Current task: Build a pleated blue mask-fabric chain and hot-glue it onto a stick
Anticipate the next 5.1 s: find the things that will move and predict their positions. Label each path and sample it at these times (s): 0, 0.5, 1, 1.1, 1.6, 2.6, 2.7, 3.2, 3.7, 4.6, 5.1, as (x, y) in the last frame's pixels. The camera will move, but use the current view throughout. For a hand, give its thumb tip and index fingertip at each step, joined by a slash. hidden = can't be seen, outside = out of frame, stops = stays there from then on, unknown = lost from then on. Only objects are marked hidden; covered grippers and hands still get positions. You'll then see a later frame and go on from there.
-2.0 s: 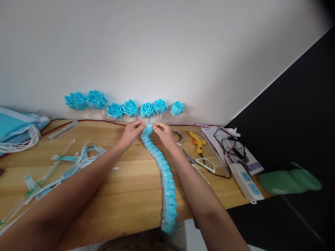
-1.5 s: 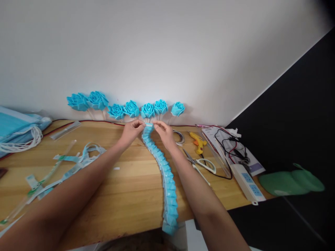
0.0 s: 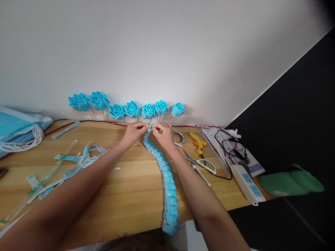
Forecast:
right hand: (153, 128)/(150, 131) (153, 128)/(151, 131) (157, 125)/(154, 122) (155, 126)/(152, 124) (155, 125)/(154, 127) (151, 128)/(148, 129) (152, 128)/(148, 129) (153, 128)/(150, 129) (154, 127)/(151, 128) (153, 128)/(152, 130) (156, 126)/(152, 125)

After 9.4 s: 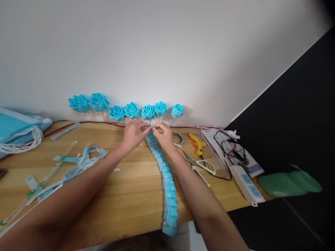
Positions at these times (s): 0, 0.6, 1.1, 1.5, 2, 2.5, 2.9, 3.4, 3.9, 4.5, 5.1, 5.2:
left hand: (150, 127)/(151, 127) (147, 128)/(150, 129) (145, 121)/(147, 120) (148, 126)/(146, 129) (149, 127)/(148, 131) (147, 126)/(145, 128) (147, 125)/(146, 129) (150, 127)/(150, 129) stops
right hand: (153, 128)/(152, 130) (152, 129)/(150, 130) (156, 126)/(154, 128) (157, 126)/(152, 128) (154, 128)/(153, 131) (159, 124)/(156, 122) (153, 126)/(151, 128) stops

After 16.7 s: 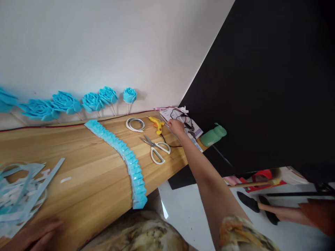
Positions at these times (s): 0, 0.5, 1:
right hand: (170, 124)/(168, 125) (166, 124)/(169, 122) (130, 161)/(126, 162)

